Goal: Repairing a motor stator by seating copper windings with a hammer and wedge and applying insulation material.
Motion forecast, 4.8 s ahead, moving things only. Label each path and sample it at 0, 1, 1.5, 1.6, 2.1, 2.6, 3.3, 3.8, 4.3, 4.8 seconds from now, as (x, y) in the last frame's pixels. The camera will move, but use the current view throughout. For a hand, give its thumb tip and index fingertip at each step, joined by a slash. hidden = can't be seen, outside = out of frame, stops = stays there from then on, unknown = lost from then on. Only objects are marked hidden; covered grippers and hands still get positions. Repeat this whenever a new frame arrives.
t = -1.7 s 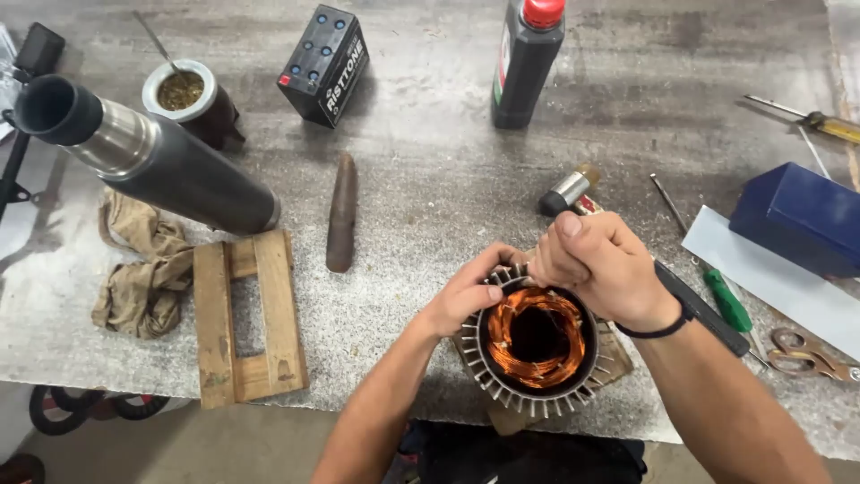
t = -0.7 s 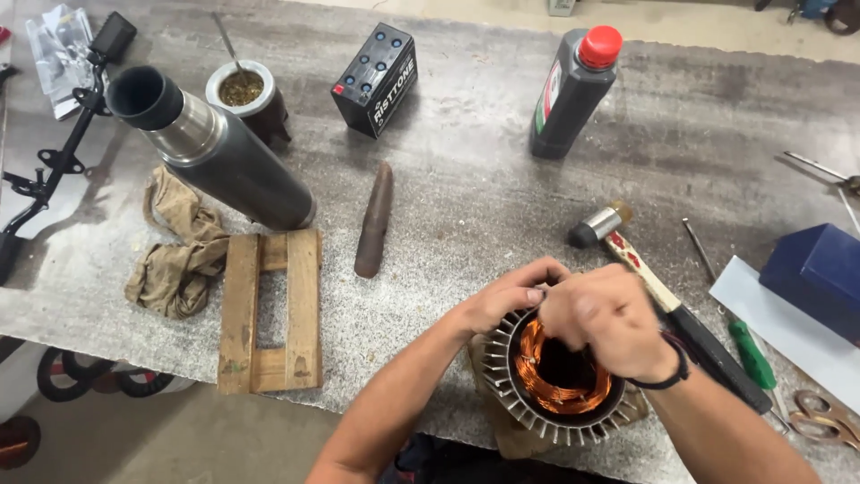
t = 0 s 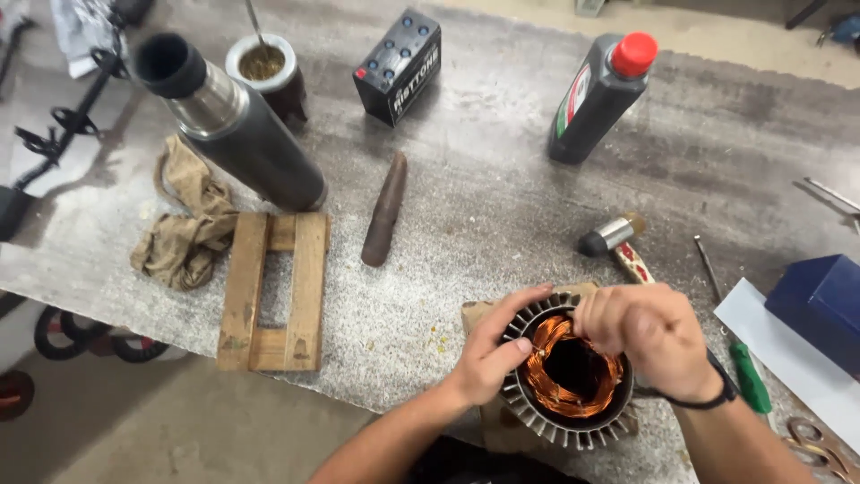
flat cream and tan wedge tool: hidden (739, 393) (739, 393) (739, 393) (739, 393) (739, 393) (646, 288) (591, 303) (549, 293) (549, 305)
left hand: (527, 342)/(549, 294) (429, 197)/(459, 140) (550, 218)/(602, 128) (449, 220)/(505, 136) (592, 265)/(564, 159) (415, 258)/(462, 168) (542, 360)/(549, 302) (528, 345)/(537, 278) (528, 310)/(568, 296) (532, 315)/(554, 304)
right hand: (637, 321)/(611, 356) (836, 282)/outside outside/(843, 203) outside (646, 294)/(788, 216) outside (628, 298)/(643, 288) (637, 333)/(639, 305) (593, 326)/(572, 308) (579, 349)/(578, 341)

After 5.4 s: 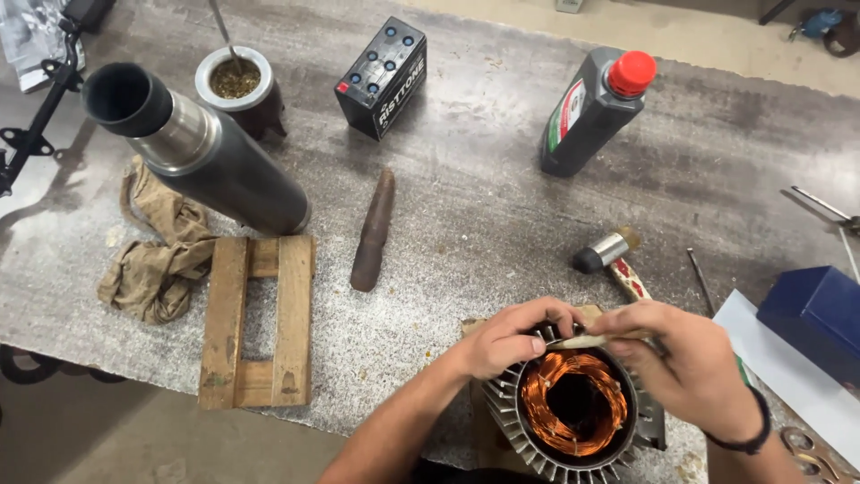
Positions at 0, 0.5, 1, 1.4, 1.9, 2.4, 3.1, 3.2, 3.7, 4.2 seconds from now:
finned motor stator with copper windings: (570, 402) (572, 408) (576, 411) (572, 409) (571, 410) (583, 417) (586, 415) (588, 417) stops
flat cream and tan wedge tool: (598, 339) (659, 366) (645, 369) (609, 372) (620, 374) (662, 391) (649, 379) (657, 384) (659, 379) (704, 401)
left hand: (545, 346)/(565, 338) (547, 352)/(565, 341) (523, 411)/(534, 361) (537, 480)/(541, 370) outside/(536, 379) outside/(539, 418) outside/(566, 427) outside/(569, 430) outside/(572, 436) outside/(574, 431)
right hand: (616, 348)/(610, 334) (673, 377)/(687, 359) (645, 366)/(653, 350) (607, 382)/(612, 371) (617, 368)/(622, 356) (661, 393)/(679, 380) (649, 391)/(658, 370) (662, 394)/(673, 372) (666, 386)/(679, 366) (716, 404)/(737, 389)

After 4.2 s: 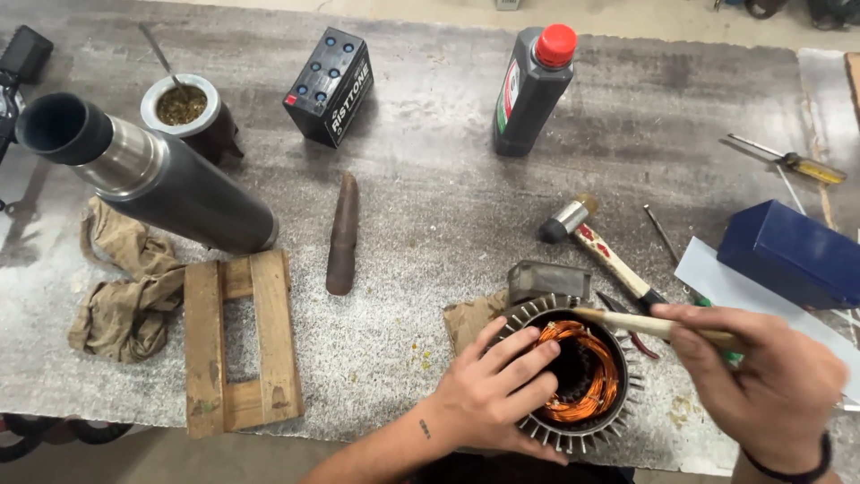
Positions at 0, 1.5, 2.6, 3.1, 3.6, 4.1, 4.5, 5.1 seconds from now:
finned motor stator with copper windings: (567, 372) (561, 346) (564, 348) (561, 359) (575, 382) (573, 384) (578, 383) (568, 375)
flat cream and tan wedge tool: (650, 325) (612, 327) (603, 301) (584, 317) (589, 334) (591, 331) (639, 335) (638, 432)
left hand: (571, 470)/(548, 384) (557, 381)/(563, 383) (559, 379)/(562, 384) (559, 399)/(562, 390) (560, 348)/(581, 284) (563, 351)/(579, 284) (565, 356)/(579, 302) (571, 317)/(599, 303)
right hand: (667, 330)/(683, 313) (626, 339)/(621, 326) (620, 307)/(618, 298) (604, 325)/(602, 320) (593, 348)/(593, 334) (595, 347)/(595, 336) (671, 355)/(674, 335) (618, 438)/(630, 356)

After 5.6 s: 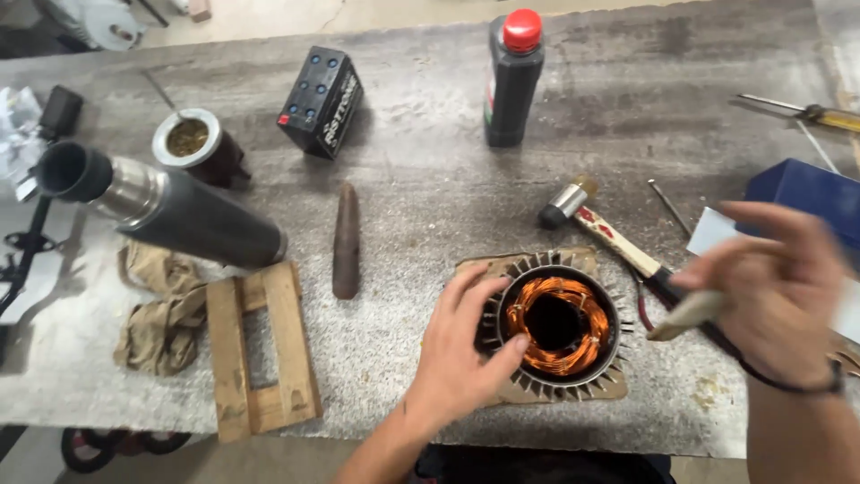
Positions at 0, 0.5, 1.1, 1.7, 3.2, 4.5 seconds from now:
left hand: (528, 338)/(509, 276) (533, 292)/(557, 247) (561, 296)/(554, 256) (554, 300)/(547, 250) (552, 285)/(549, 262) (542, 311)/(535, 246)
right hand: (722, 258)/(717, 217) (581, 312)/(595, 275) (567, 310)/(578, 259) (545, 292)/(560, 260) (560, 279)/(555, 252) (581, 312)/(563, 250)

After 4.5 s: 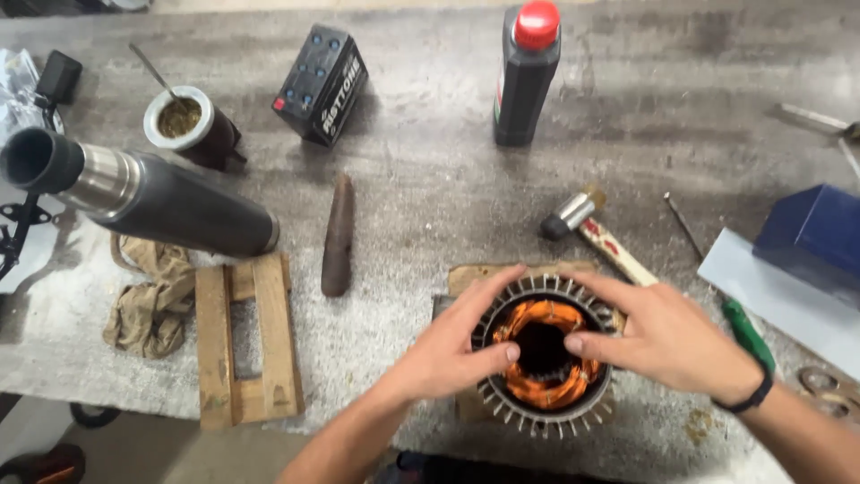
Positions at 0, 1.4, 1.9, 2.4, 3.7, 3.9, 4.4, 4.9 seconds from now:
finned motor stator with copper windings: (544, 354) (542, 356) (543, 356) (545, 360) (530, 358) (528, 365) (513, 393) (513, 373)
flat cream and tan wedge tool: hidden (644, 403) (679, 424) (653, 398) (620, 370) (620, 370) (546, 274) (555, 249)
soft-faced mallet with black grip: (641, 277) (641, 277) (641, 277) (641, 277) (641, 277) (641, 277) (633, 303) (691, 304)
left hand: (520, 348)/(524, 268) (579, 451)/(543, 382) (566, 463)/(556, 377) (568, 356)/(591, 339) (495, 344)/(528, 274) (474, 439)/(475, 304) (537, 332)/(546, 247) (548, 286)/(570, 277)
right hand: (567, 342)/(557, 269) (706, 445)/(709, 463) (653, 461)/(627, 410) (676, 428)/(608, 391) (596, 357)/(597, 306) (568, 336)/(533, 269) (601, 291)/(619, 267) (685, 300)/(712, 294)

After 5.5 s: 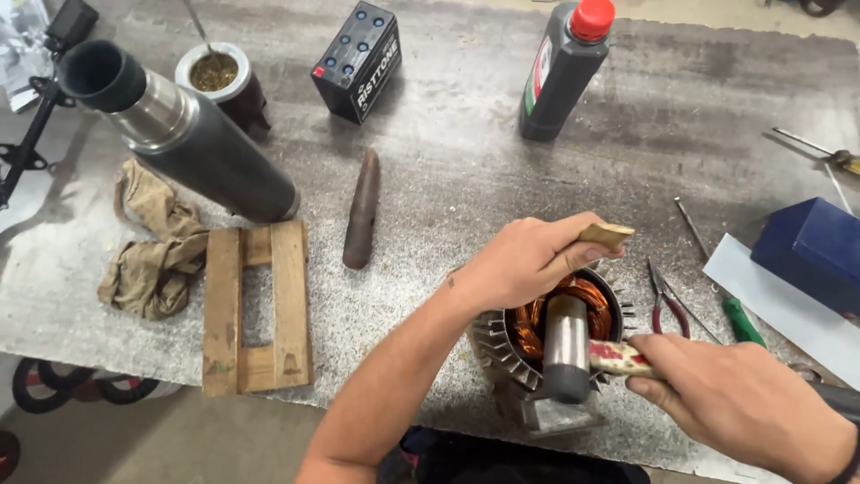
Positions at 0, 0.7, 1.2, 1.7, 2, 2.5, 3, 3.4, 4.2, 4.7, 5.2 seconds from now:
finned motor stator with copper windings: (554, 332) (548, 328) (546, 331) (577, 323) (589, 321) (589, 320) (573, 320) (577, 326) stops
flat cream and tan wedge tool: (602, 237) (601, 238) (593, 239) (531, 253) (545, 274) (525, 273) (515, 256) (522, 255) (527, 261) (534, 272) (532, 277)
soft-faced mallet with black grip: (652, 360) (648, 351) (658, 326) (685, 365) (706, 369) (664, 305) (623, 310) (625, 316) (654, 282) (630, 288) (632, 283)
left hand: (604, 248)/(621, 236) (599, 243)/(609, 239) (593, 252)/(609, 238) (560, 257)/(570, 234) (584, 275)/(585, 251) (563, 269)/(564, 234) (546, 264)/(553, 229) (550, 265)/(575, 249) (540, 272)/(572, 249) (539, 274)/(557, 236) (541, 280)/(564, 244)
right hand: (636, 390)/(655, 373) (632, 370)/(675, 355) (648, 349)/(681, 325) (672, 391)/(676, 354) (702, 391)/(682, 348) (675, 327)/(656, 276) (629, 339)/(616, 273) (631, 347)/(616, 284) (670, 315)/(651, 250) (655, 322)/(635, 249) (652, 315)/(634, 246)

